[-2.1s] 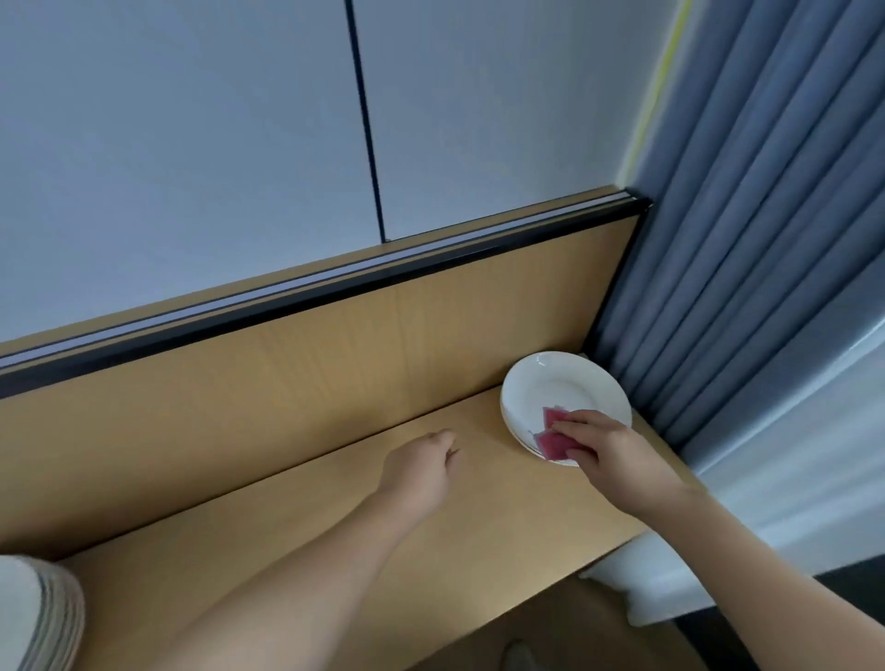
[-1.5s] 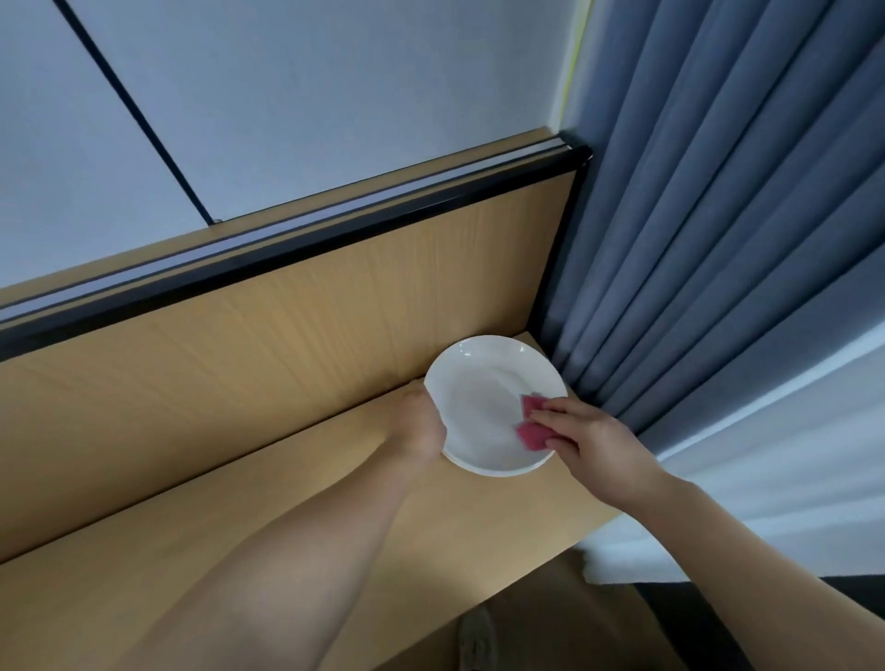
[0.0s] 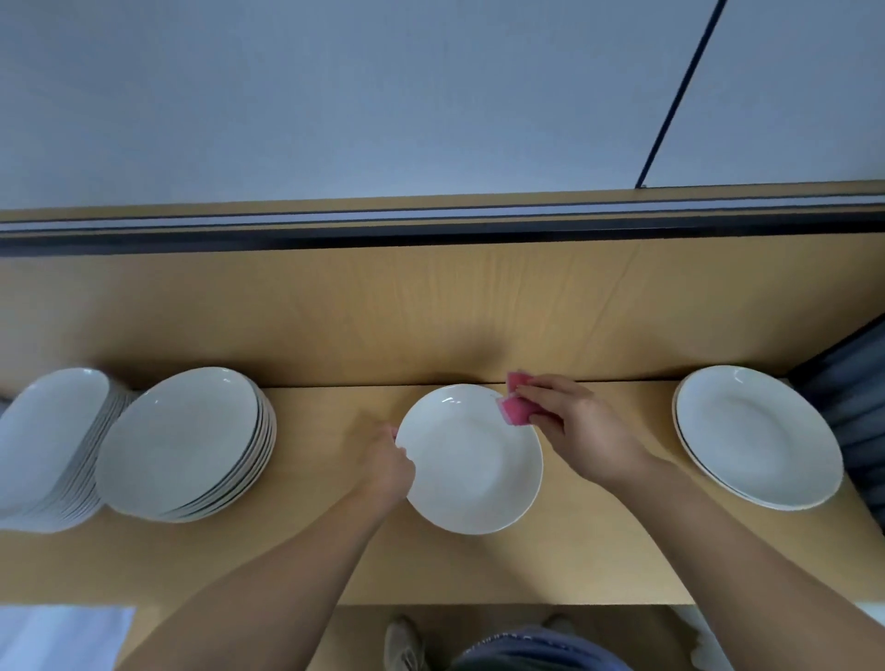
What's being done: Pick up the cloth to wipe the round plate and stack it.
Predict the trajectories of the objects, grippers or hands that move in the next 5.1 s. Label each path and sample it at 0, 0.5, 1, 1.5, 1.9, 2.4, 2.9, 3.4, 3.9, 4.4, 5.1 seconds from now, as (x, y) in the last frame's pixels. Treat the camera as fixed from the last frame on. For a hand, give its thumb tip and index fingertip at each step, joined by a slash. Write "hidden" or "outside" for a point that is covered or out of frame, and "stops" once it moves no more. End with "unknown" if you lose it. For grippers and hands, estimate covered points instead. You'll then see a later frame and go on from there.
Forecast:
pink cloth: (517, 401) (455, 414) (436, 417) (411, 468) (425, 491) (435, 464) (424, 416) (476, 446) (451, 525) (450, 441) (470, 514)
round white plate: (469, 458) (458, 465) (457, 463) (458, 461) (456, 462) (454, 457) stops
left hand: (398, 451)/(402, 440) (392, 457)/(382, 435) (406, 502)/(391, 431) (404, 500)/(387, 431) (406, 502)/(389, 426) (397, 505)/(395, 457) (394, 495)/(386, 498) (393, 491)/(385, 495) (395, 496)/(378, 496) (396, 492)/(384, 491) (387, 498)/(376, 499)
right hand: (534, 415)/(513, 390) (471, 420)/(448, 397) (425, 451)/(425, 406) (413, 497)/(387, 472) (428, 518)/(420, 520) (471, 494)/(438, 484) (448, 433)/(425, 430) (490, 470)/(481, 460) (478, 523)/(461, 535) (459, 460)/(449, 431) (503, 506)/(477, 530)

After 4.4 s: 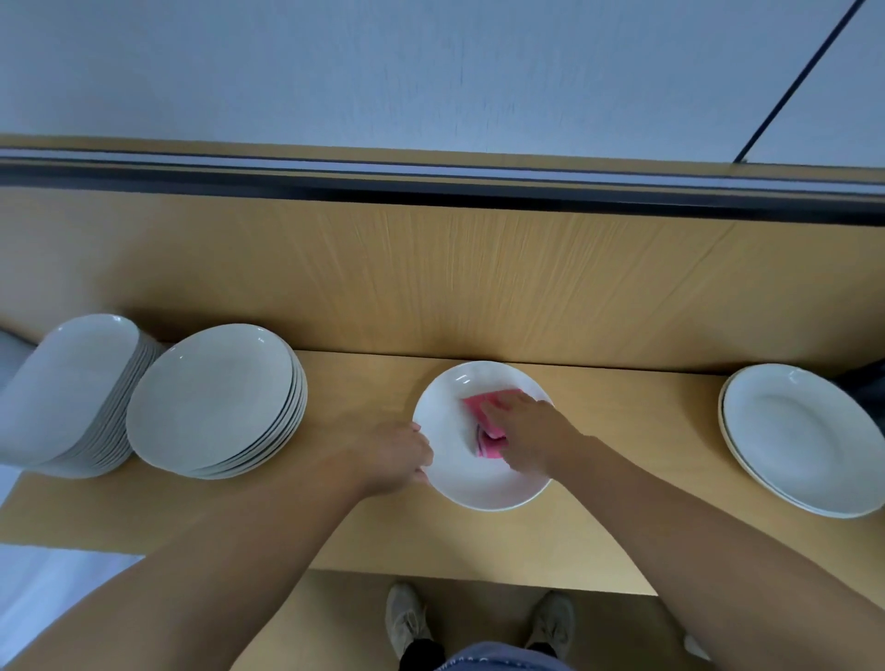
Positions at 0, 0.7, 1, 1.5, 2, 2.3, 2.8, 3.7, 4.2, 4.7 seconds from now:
pink cloth: (488, 419) (510, 495) (558, 450) (600, 427) (623, 373) (638, 353) (590, 357) (418, 359) (471, 385) (464, 391)
round white plate: (485, 434) (486, 434) (491, 432) (490, 430) (535, 399) (553, 421) (503, 423) (438, 432) (441, 444) (450, 451)
left hand: (429, 466)/(415, 464) (420, 471)/(409, 471) (500, 495)/(480, 468) (522, 479)/(523, 451) (510, 421)/(510, 406) (550, 377)/(532, 395) (473, 372)/(464, 369) (410, 446)/(403, 383) (415, 467)/(397, 394) (430, 477)/(409, 399)
right hand: (497, 440)/(486, 409) (544, 490)/(517, 512) (590, 449)/(534, 436) (640, 434)/(597, 427) (661, 377)/(613, 363) (666, 360)/(628, 342) (623, 358)/(583, 348) (449, 377)/(397, 350) (487, 403)/(458, 380) (478, 397)/(450, 373)

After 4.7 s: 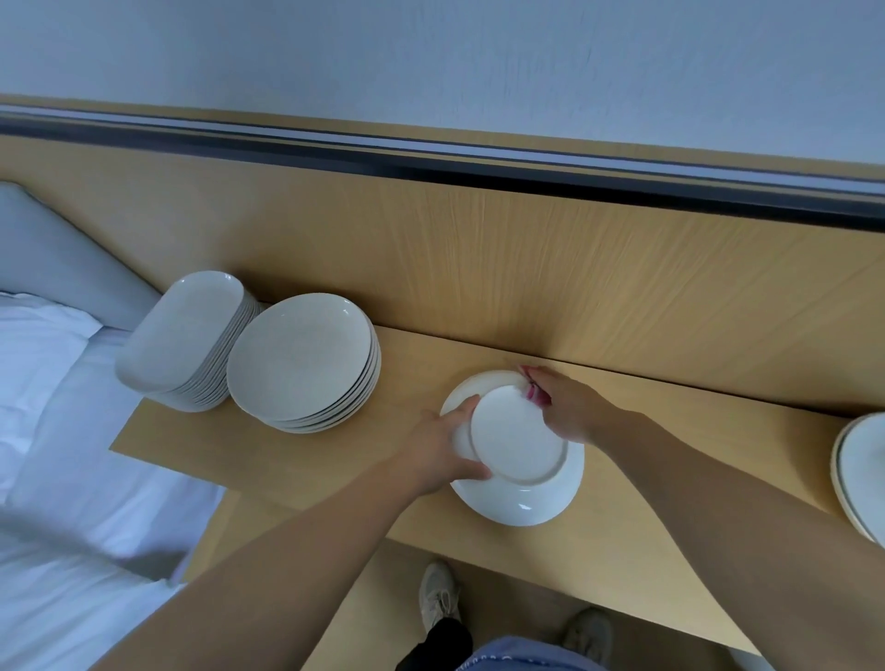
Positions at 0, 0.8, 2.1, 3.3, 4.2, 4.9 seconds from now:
pink cloth: (534, 389) (566, 417) (584, 440) (547, 392) (567, 389) (587, 389)
round white plate: (513, 447) (517, 444) (525, 429) (532, 426) (551, 427) (517, 414)
left hand: (491, 469)/(478, 389) (483, 457)/(473, 390) (506, 444)/(476, 387) (508, 444)/(484, 386) (527, 435)/(509, 403) (485, 420)/(479, 390)
right hand: (548, 398)/(521, 369) (567, 420)/(548, 394) (574, 461)/(559, 413) (568, 411)/(534, 379) (586, 397)/(555, 376) (607, 390)/(566, 381)

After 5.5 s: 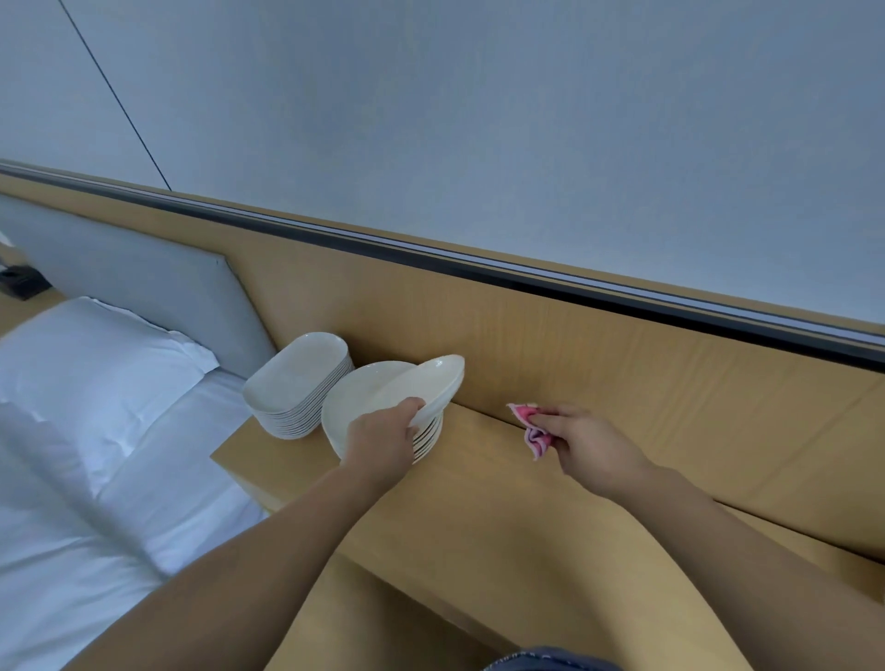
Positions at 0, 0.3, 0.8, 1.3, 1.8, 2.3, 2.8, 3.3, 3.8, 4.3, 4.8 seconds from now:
pink cloth: (532, 429) (503, 424) (500, 434) (528, 445) (741, 522) outside outside outside outside (838, 560) (638, 500)
round white plate: (419, 396) (390, 408) (389, 407) (380, 406) (373, 404) stops
round white plate: outside outside outside outside outside outside outside outside outside (690, 565) (598, 544)
left hand: (413, 416)/(420, 396) (387, 426)/(402, 407) (382, 450)/(401, 442) (412, 431)/(407, 438) (616, 472)/(615, 466) outside outside/(873, 596) outside outside (612, 523)/(624, 510) (536, 517)/(538, 503)
right hand: (543, 431)/(514, 427) (522, 428)/(488, 415) (523, 441)/(489, 435) (551, 452)/(517, 447) (770, 544)/(717, 495) outside outside outside outside (872, 585)/(816, 528) (654, 510)/(617, 486)

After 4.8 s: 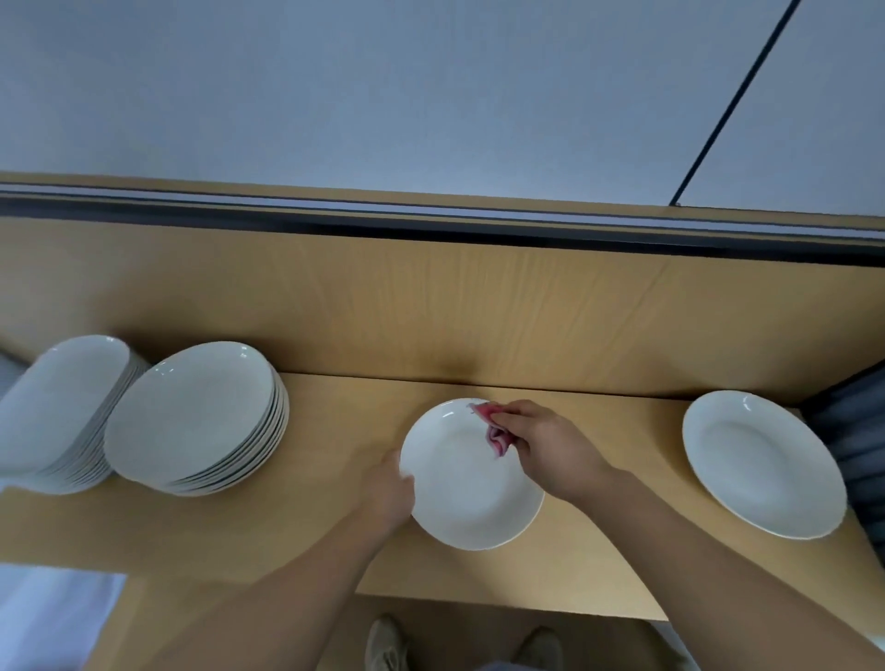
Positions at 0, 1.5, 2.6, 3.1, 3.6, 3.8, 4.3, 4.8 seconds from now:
pink cloth: (495, 427) (472, 510) (505, 472) (474, 539) (547, 478) (557, 469) (567, 425) (588, 360)
round white plate: (472, 473) (473, 472) (472, 472) (474, 466) (470, 468) (467, 466) (468, 451) (513, 434)
left hand: (410, 471)/(411, 454) (423, 515)/(411, 435) (425, 517)/(411, 500) (424, 518)/(414, 491) (497, 538)/(479, 514) (506, 528)/(497, 502) (486, 507)/(497, 482) (521, 407)/(505, 418)
right hand: (511, 432)/(475, 421) (506, 522)/(487, 534) (518, 503)/(504, 486) (500, 548)/(472, 556) (577, 488)/(525, 465) (592, 479)/(536, 457) (601, 432)/(549, 410) (621, 375)/(579, 355)

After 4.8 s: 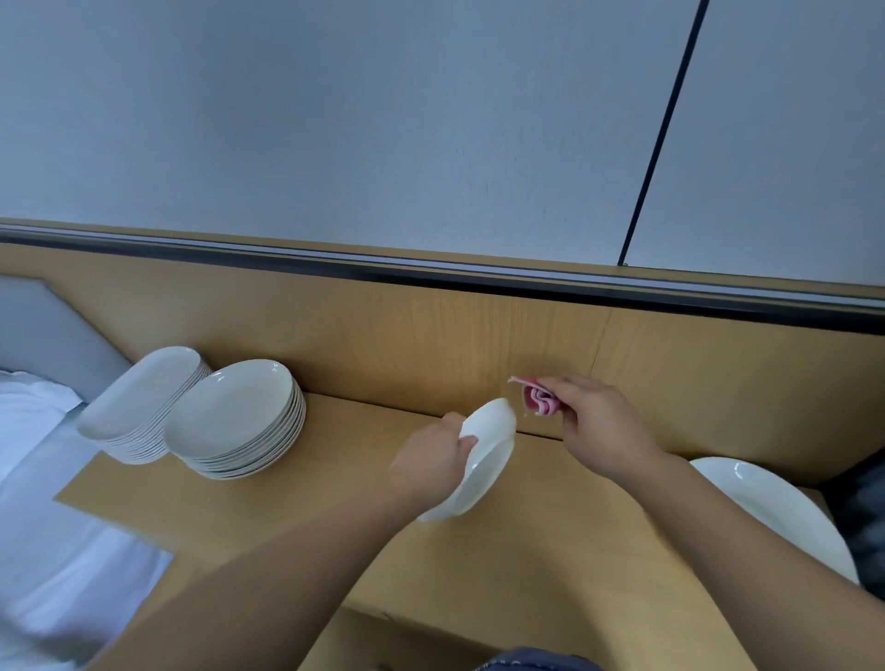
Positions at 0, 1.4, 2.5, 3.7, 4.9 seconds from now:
pink cloth: (538, 396) (431, 435) (451, 467) (467, 491) (435, 433)
round white plate: (474, 461) (392, 474) (400, 482) (414, 468) (424, 464)
left hand: (471, 431)/(459, 440) (370, 485)/(369, 432) (394, 502)/(371, 441) (399, 480)/(394, 439) (404, 476)/(397, 429)
right hand: (569, 413)/(530, 391) (436, 439)/(416, 414) (453, 482)/(447, 441) (474, 508)/(463, 464) (430, 448)/(421, 420)

